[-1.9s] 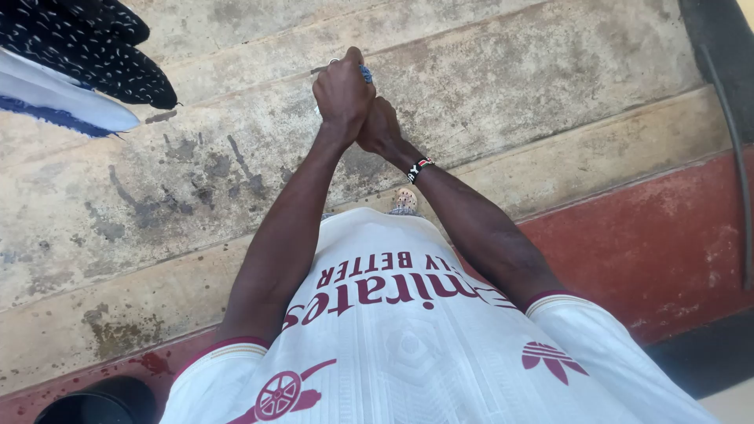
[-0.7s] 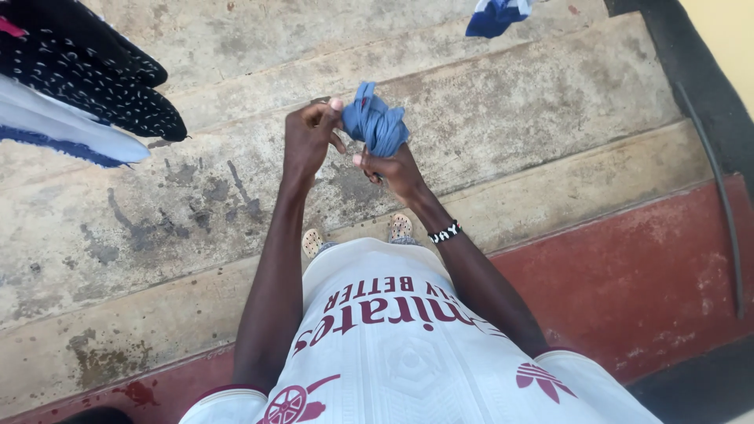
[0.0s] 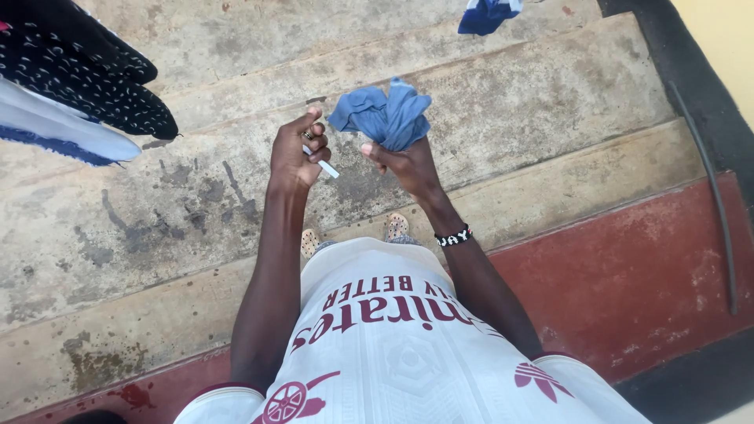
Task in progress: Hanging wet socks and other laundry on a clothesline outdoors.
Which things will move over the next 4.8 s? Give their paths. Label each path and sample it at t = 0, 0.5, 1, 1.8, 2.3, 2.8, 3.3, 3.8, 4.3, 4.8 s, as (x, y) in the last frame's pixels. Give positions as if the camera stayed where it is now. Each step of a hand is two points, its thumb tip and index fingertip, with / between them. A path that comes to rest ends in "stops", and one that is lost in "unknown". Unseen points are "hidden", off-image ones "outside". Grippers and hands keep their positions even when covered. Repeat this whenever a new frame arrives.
blue boxer briefs: (383, 114) (372, 128) (369, 149) (359, 140) (352, 140) (357, 156) (362, 134) (350, 150) (356, 130) (341, 142)
white clothespin: (322, 163) (336, 151) hidden hidden hidden hidden hidden hidden hidden (292, 135)
left hand: (314, 110)/(320, 112) (322, 129)/(322, 111) (347, 134)/(339, 120) (350, 138)/(362, 133) (344, 160)/(349, 151) (341, 146)/(342, 134) (319, 134)/(326, 124) (289, 99)/(288, 89) (274, 91)/(282, 82) (326, 125)/(330, 114)
right hand: (366, 149)/(375, 145) (350, 162)/(353, 146) (363, 195)/(370, 159) (380, 158)/(399, 101) (375, 157)/(369, 128) (369, 137)/(367, 117) (399, 137)/(411, 134) (394, 132)/(411, 121) (431, 135)/(422, 123) (346, 141)/(344, 97)

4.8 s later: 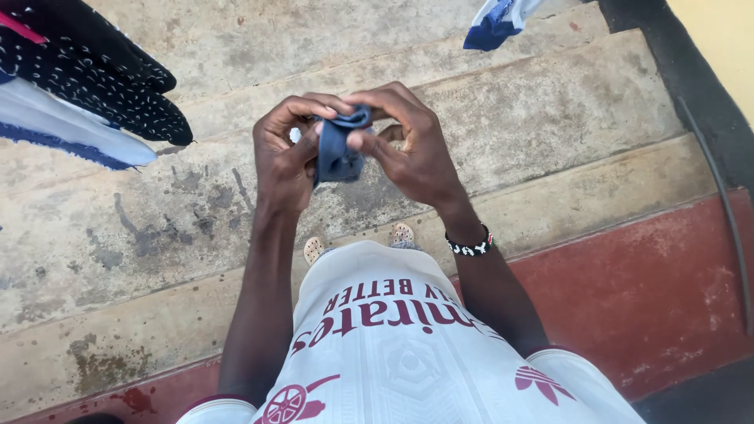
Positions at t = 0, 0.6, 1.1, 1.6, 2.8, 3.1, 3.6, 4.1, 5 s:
blue boxer briefs: (342, 144) (365, 154) (420, 113) (448, 124) (363, 188) (369, 176) (330, 32) (369, 21) (383, 10)
white clothespin: (295, 135) hidden hidden hidden (164, 191) (108, 192) hidden hidden hidden
left hand: (328, 127)/(332, 116) (326, 140)/(336, 128) (395, 164)/(380, 154) (340, 162)/(328, 147) (225, 215)/(248, 187) (186, 172)/(178, 131) outside (215, 29)/outside (227, 8)/outside
right hand: (347, 142)/(346, 101) (377, 102)/(381, 99) (456, 55)/(463, 56) (535, 44)/(537, 40) (533, 114)/(538, 119) (599, 80)/(605, 67) outside outside outside

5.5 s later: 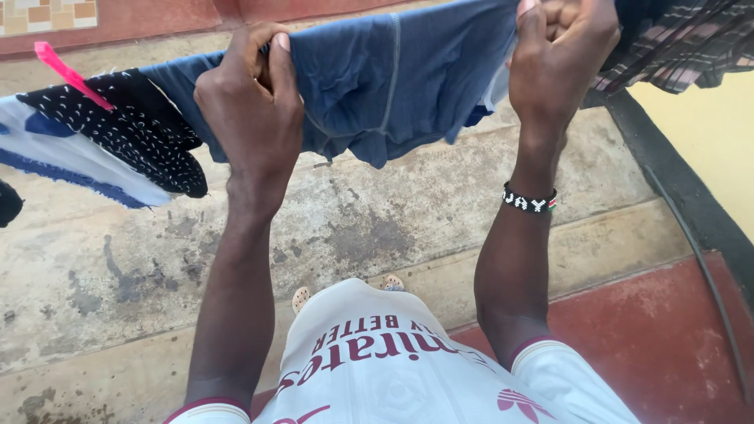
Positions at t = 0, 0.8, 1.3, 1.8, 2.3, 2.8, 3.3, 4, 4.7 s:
blue boxer briefs: (359, 85) (327, 59) (327, 59) (357, 90) (360, 89) (344, 101) (336, 89) (366, 85) (396, 88)
white clothespin: hidden (353, 141) (385, 38) (382, 22) (380, 24) (368, 46) (396, 22) (451, 29) (451, 29)
left hand: (279, 34)/(280, 30) (337, 85)/(360, 77) (326, 40)/outside (343, 50)/(338, 35) (351, 57)/(346, 40) (351, 70)/(340, 58) (332, 84)/(316, 58) (338, 120)/(337, 105) (318, 165)/(313, 157)
right hand: outside/(537, 15) (345, 148)/(343, 148) (369, 64)/(377, 66) (381, 3)/(369, 20) (377, 1)/(374, 25) (349, 44)/(357, 54) (369, 30)/(387, 56) (403, 109)/(442, 64) (407, 63)/(400, 33)

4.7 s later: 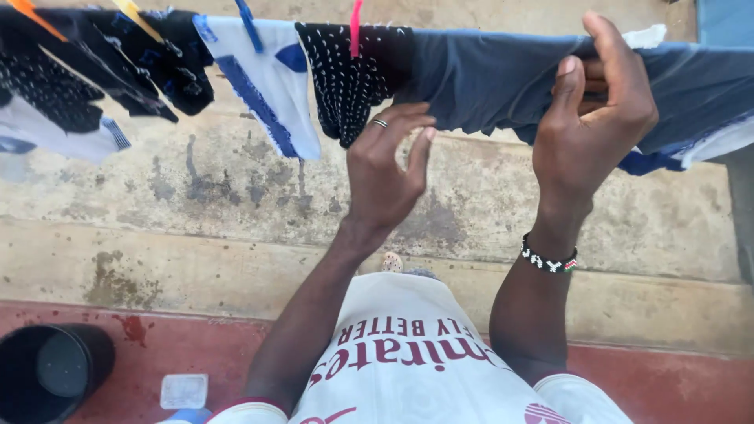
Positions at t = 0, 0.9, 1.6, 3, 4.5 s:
black sock with white specks: (351, 78) (351, 78) (351, 78) (351, 78) (543, 126)
pink clothespin: (356, 27) (356, 27) (356, 27) (641, 94) (467, 153)
left hand: (434, 132)/(433, 122) (413, 74)/(386, 34) (385, 169)/(378, 149) (494, 154)/(491, 149) (509, 133)/(482, 90)
right hand: (574, 59)/(586, 23) (466, 70)/outside (459, 123)/(457, 116) (675, 68)/(620, 79) (495, 226)/(491, 220)

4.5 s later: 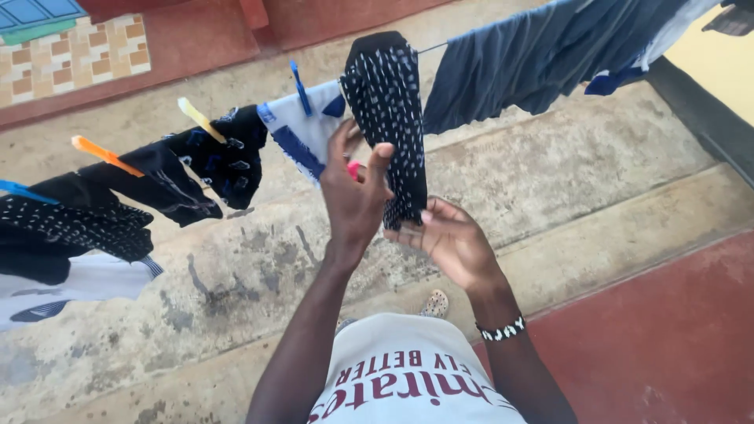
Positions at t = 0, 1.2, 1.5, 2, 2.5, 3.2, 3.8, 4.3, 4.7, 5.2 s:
black sock with white specks: (389, 127) (408, 226) (420, 241) (451, 240) (437, 222) (447, 217) (447, 214) (437, 212) (438, 223) (432, 209)
pink clothespin: (355, 171) (373, 222) (405, 232) (373, 251) (372, 247) (367, 212) (385, 208) (391, 204) (405, 206) hidden
left hand: (385, 136)/(351, 109) (402, 215)/(403, 223) (412, 239)/(412, 229) (398, 237)/(398, 238) (395, 233)/(399, 238) (377, 192)/(400, 212) (407, 190)/(411, 182) (423, 186)/(421, 186) (444, 203)/(430, 205) (439, 187)/(435, 196)
right hand: (427, 213)/(422, 210) (413, 217)/(406, 214) (421, 219)/(409, 216) (443, 216)/(434, 217) (425, 199)/(417, 200) (454, 157)/(458, 188) (435, 160)/(447, 186) (454, 175)/(410, 166) (463, 174)/(441, 150) (433, 218)/(431, 219)

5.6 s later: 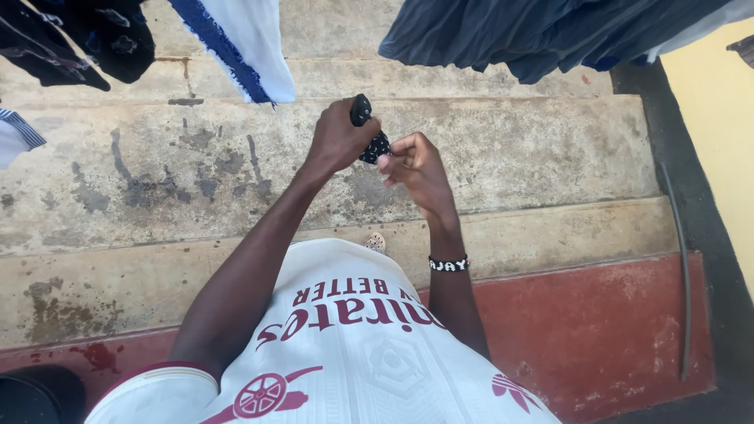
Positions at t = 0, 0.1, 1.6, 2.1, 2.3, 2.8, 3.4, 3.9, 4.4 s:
black sock with white specks: (370, 132) (369, 128) (383, 192) (378, 163) (361, 162) (352, 156) (350, 151) (355, 146) (404, 143)
pink clothespin: hidden hidden hidden hidden hidden hidden (333, 181) (339, 155) (347, 125)
left hand: (379, 124)/(364, 131) (379, 121)/(368, 120) (403, 164)/(389, 166) (384, 138)/(370, 150) (353, 144)/(353, 155) (352, 132)/(349, 157) (348, 129)/(356, 151) (343, 114)/(344, 140) (379, 127)/(376, 125)
right hand: (380, 157)/(391, 148) (401, 137)/(393, 142) (392, 192)/(362, 186) (359, 172)/(366, 179) (361, 169)/(368, 179) (358, 156)/(363, 155) (353, 147)/(350, 131) (343, 176)/(350, 120) (400, 134)/(399, 127)

